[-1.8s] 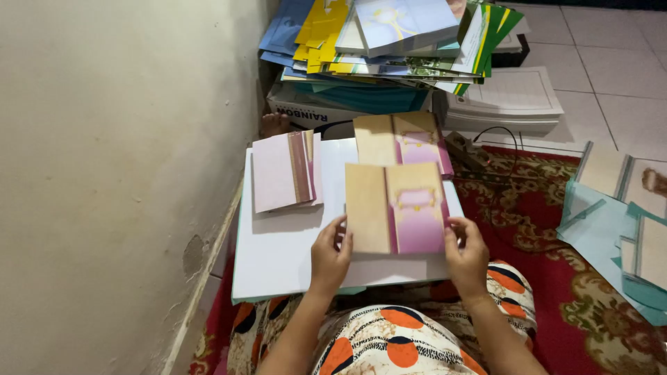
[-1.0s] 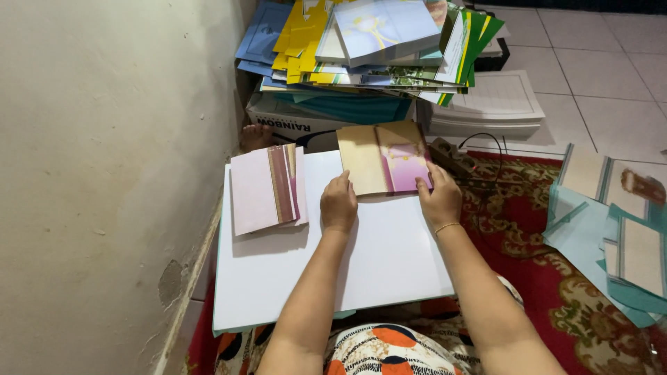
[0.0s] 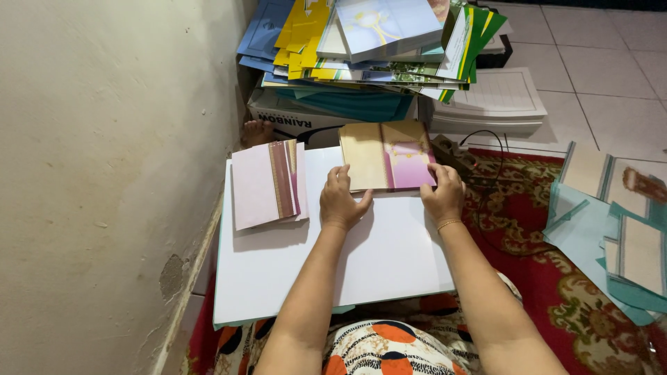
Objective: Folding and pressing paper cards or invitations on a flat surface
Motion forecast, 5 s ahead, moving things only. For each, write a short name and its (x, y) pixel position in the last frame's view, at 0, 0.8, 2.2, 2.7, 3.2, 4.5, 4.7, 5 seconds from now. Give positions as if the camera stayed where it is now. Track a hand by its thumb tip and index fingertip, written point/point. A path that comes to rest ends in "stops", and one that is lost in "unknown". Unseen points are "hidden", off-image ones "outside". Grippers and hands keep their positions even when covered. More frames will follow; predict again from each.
tan and pink invitation card: (262, 185) (262, 185) (271, 215) (273, 237) (315, 287) (361, 253) stops
left hand: (371, 192)/(348, 169) (378, 192)/(354, 172) (292, 258)/(290, 237) (298, 271)/(269, 252) (345, 296)/(289, 275) (348, 250)/(329, 226) stops
right hand: (426, 186)/(428, 166) (429, 188)/(430, 155) (324, 232)/(324, 218) (314, 250)/(301, 241) (341, 283)/(336, 280) (355, 253)/(361, 224) (345, 235)/(349, 208) (352, 259)/(345, 232)

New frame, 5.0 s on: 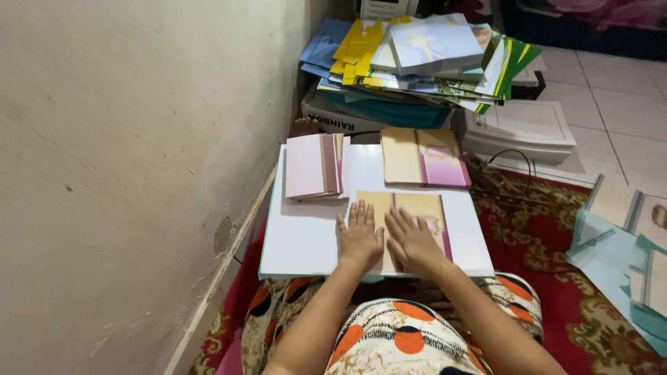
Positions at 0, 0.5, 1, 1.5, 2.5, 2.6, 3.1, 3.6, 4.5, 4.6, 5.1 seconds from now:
right hand: (387, 241)/(383, 217) (384, 220)/(386, 198) (388, 245)/(382, 219) (397, 267)/(391, 240) (393, 259)/(390, 231) (394, 257)/(390, 228) (382, 228)/(385, 205) (383, 212)/(387, 192) (427, 254)/(435, 228) (411, 258)/(418, 232) (383, 230)/(383, 208)

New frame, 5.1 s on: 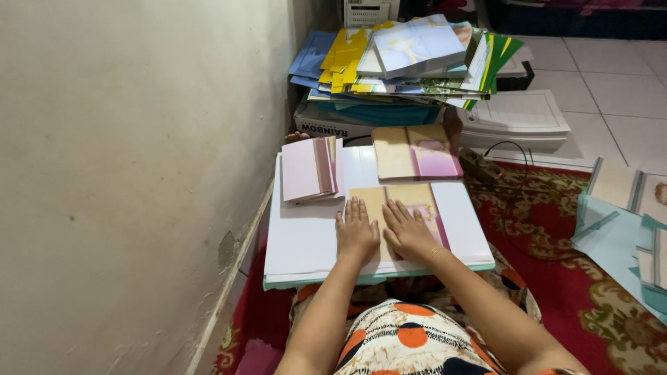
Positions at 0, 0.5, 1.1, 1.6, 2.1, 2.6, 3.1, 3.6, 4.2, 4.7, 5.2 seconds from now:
right hand: (383, 230)/(382, 209) (387, 250)/(382, 224) (389, 259)/(384, 232) (394, 259)/(388, 231) (382, 230)/(382, 206) (389, 254)/(387, 227) (395, 270)/(386, 241) (384, 235)/(381, 213) (388, 251)/(389, 224) (396, 261)/(391, 233) (385, 232)/(386, 210)

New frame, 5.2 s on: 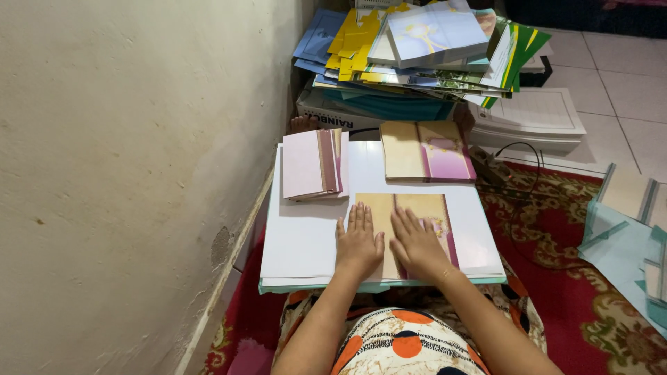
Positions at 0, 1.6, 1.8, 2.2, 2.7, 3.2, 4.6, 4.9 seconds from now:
left hand: (383, 233)/(369, 210) (273, 297)/(275, 299) (267, 270)/(274, 254) (266, 245)/(266, 238) (232, 298)/(221, 297) (415, 230)/(401, 200) (417, 249)/(403, 214) (421, 246)/(406, 211)
right hand: (388, 239)/(389, 215) (424, 246)/(431, 220) (423, 246)/(430, 220) (423, 245)/(430, 220) (422, 245)/(431, 220) (419, 234)/(423, 213) stops

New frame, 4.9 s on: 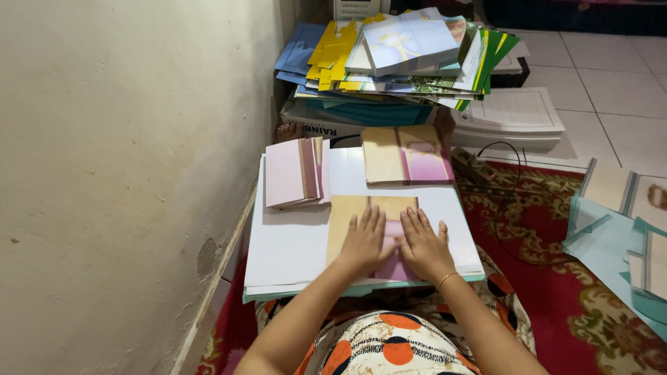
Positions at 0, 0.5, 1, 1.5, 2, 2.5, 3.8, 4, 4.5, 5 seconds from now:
left hand: (399, 249)/(385, 216) (373, 289)/(361, 252) (391, 238)/(379, 211) (395, 267)/(386, 234) (400, 277)/(389, 239) (393, 240)/(382, 213) (393, 270)/(390, 238) (388, 229)/(377, 203) (390, 238)/(381, 211) (365, 282)/(348, 252)

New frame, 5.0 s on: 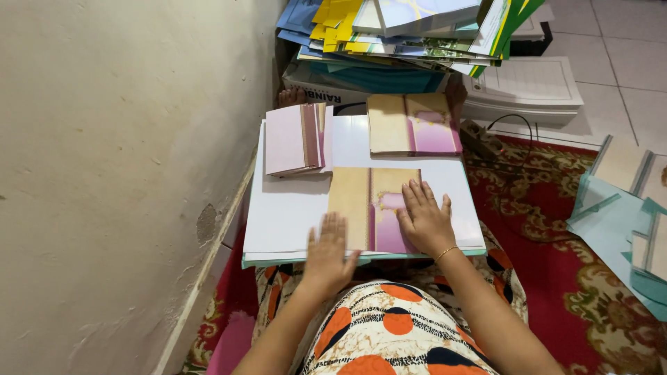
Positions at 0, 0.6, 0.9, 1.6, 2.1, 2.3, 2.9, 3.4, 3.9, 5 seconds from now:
left hand: (364, 252)/(348, 222) (392, 201)/(380, 174) (395, 242)/(388, 209) (399, 222)/(388, 190) (378, 250)/(371, 217) (351, 244)/(335, 214) (391, 215)/(382, 185) (389, 198)/(379, 171) (393, 210)/(387, 181) (371, 229)/(358, 201)
right hand: (398, 209)/(402, 187) (399, 209)/(403, 187) (398, 209)/(403, 186) (399, 209)/(403, 187) (399, 210)/(403, 187) (399, 210)/(403, 188) (399, 210)/(404, 187) (400, 209)/(404, 188) (399, 209)/(404, 188) (373, 222)/(383, 199)

